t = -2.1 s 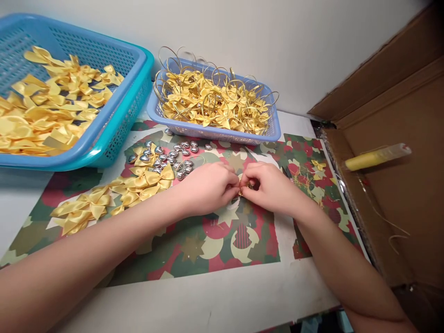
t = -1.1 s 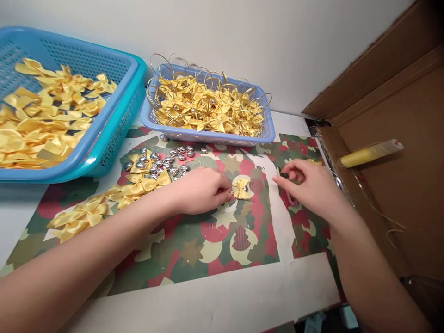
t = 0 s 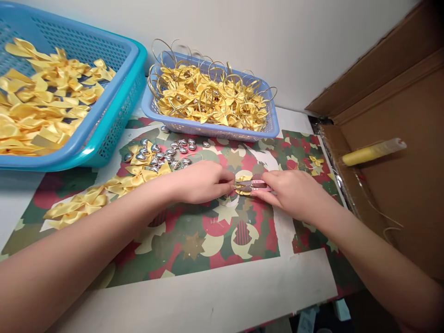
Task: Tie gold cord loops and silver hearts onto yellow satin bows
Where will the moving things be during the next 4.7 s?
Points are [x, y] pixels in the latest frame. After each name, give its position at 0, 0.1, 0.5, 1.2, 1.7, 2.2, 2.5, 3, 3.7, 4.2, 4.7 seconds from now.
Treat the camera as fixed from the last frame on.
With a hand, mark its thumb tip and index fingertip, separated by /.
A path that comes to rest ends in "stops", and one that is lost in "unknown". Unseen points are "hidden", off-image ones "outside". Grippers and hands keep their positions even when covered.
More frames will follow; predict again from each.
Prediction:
yellow satin bow with gold loop: [243, 187] [243, 187] [243, 187] [244, 187] [249, 182] [251, 175] [254, 178] [258, 188] [263, 191] [259, 190] [255, 189]
pink thread snips: [253, 186] [252, 186] [251, 186] [268, 162] [277, 165] [280, 167] [271, 173] [275, 173] stops
thin yellow thread: [234, 188] [234, 188] [234, 188] [229, 180] [221, 151] [225, 153] [226, 154] [230, 156] stops
left hand: [233, 186]/[225, 198] [233, 187]/[226, 198] [233, 187]/[226, 198] [227, 177]/[215, 187] [220, 158]/[221, 155] [250, 178]/[238, 197] [247, 183]/[235, 197] [251, 192]/[240, 203] [253, 191]/[239, 203] [251, 189]/[238, 199] [247, 189]/[236, 194]
right hand: [250, 192]/[269, 191] [250, 191]/[269, 191] [248, 192]/[268, 192] [269, 167]/[286, 180] [253, 174]/[274, 180] [265, 175]/[276, 186] [264, 180]/[270, 178] [263, 190]/[261, 194] [270, 191]/[275, 207] [265, 192]/[269, 208] [263, 194]/[264, 208]

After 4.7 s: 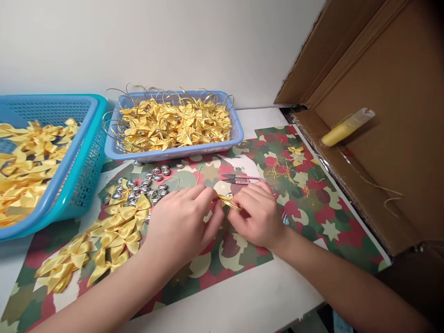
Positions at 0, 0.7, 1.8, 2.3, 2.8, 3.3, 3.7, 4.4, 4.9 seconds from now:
pink thread snips: [241, 179] [241, 179] [240, 179] [262, 174] [246, 199] stops
left hand: [218, 203]/[212, 209] [220, 203]/[213, 217] [233, 208]/[222, 203] [233, 206]/[236, 190] [234, 213]/[238, 190] stops
right hand: [236, 203]/[240, 217] [234, 202]/[240, 216] [238, 189]/[240, 181] [263, 182]/[262, 177] [245, 204]/[252, 198] [246, 205]/[252, 200] stops

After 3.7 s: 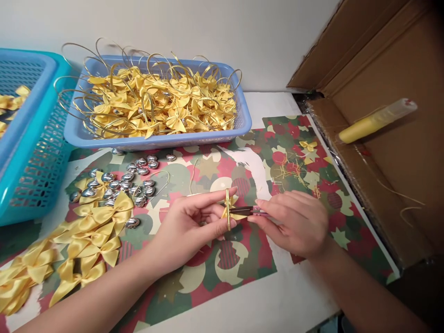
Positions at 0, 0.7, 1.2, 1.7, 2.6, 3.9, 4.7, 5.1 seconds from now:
pink thread snips: [251, 212] [251, 211] [252, 211] [252, 212] [257, 210] [259, 208] [255, 211] [252, 214]

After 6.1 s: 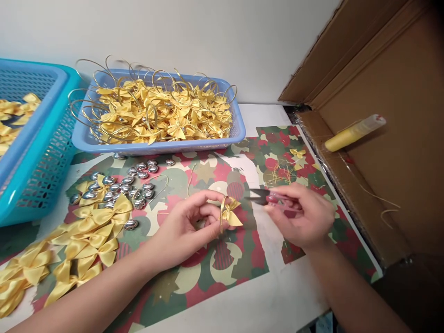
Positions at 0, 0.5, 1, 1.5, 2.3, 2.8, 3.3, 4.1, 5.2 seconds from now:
yellow satin bow with gold loop: [230, 211] [231, 215] [231, 214] [228, 212] [231, 214] [232, 213] [227, 211] [173, 190] [174, 202]
pink thread snips: [271, 198] [257, 210] [257, 213] [260, 202] [260, 214] [260, 214] [254, 191] [247, 196] [247, 196]
left hand: [228, 221]/[226, 205] [226, 225]/[232, 229] [225, 225]/[235, 233] [224, 222]/[226, 207] [223, 224]/[232, 231] [223, 224]/[231, 231] [224, 220]/[214, 214] [187, 204]/[160, 193] [161, 198]/[152, 196]
right hand: [264, 202]/[270, 198] [254, 209]/[257, 213] [250, 210]/[255, 217] [258, 202]/[260, 204] [251, 211]/[256, 216] [251, 210]/[257, 217] [250, 191]/[253, 183] [245, 188]/[227, 179] [181, 176]/[204, 203]

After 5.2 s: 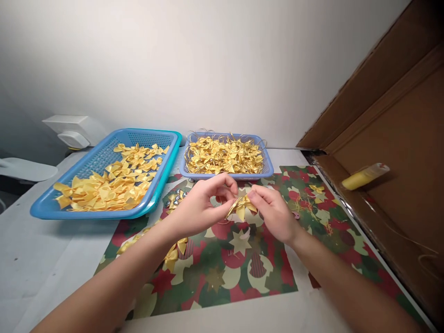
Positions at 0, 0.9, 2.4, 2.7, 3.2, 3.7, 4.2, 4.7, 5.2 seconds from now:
yellow satin bow with gold loop: [243, 204] [254, 184] [244, 199] [262, 175] hidden hidden hidden hidden hidden
left hand: [238, 201]/[235, 199] [233, 208]/[238, 197] [243, 200]/[239, 200] [221, 213]/[221, 197] [195, 205]/[194, 203] [167, 204]/[167, 208] [195, 222]/[204, 219] [223, 248]/[225, 241] [223, 245]/[230, 236]
right hand: [248, 191]/[256, 209] [264, 175]/[265, 187] [252, 190]/[260, 207] [267, 159]/[275, 178] [272, 160]/[271, 163] [213, 225]/[217, 231] [228, 247]/[229, 245] [237, 200]/[232, 195] [245, 204]/[245, 211]

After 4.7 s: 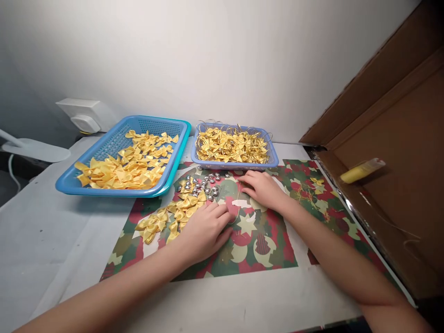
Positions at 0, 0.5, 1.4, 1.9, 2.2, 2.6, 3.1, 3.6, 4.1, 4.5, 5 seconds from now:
thin yellow thread: hidden [243, 202] [246, 196] [248, 202] [250, 207] [248, 204] [247, 206] [245, 207] stops
left hand: [232, 228]/[232, 223] [232, 224]/[238, 217] [243, 195]/[236, 212] [245, 198]/[248, 208] [251, 212]/[251, 215] [250, 208]/[250, 214] [250, 203]/[246, 211] [243, 202]/[241, 217] [245, 206]/[242, 222] [247, 205]/[240, 222] [243, 203]/[237, 219]
right hand: [243, 187]/[238, 183] [251, 191]/[251, 197] [250, 194]/[251, 197] [253, 203]/[254, 210] [253, 200]/[253, 208] [248, 201]/[248, 202] [246, 206]/[252, 208] [246, 206]/[253, 209] [246, 204]/[252, 209] [244, 205]/[251, 210] [243, 210]/[247, 209]

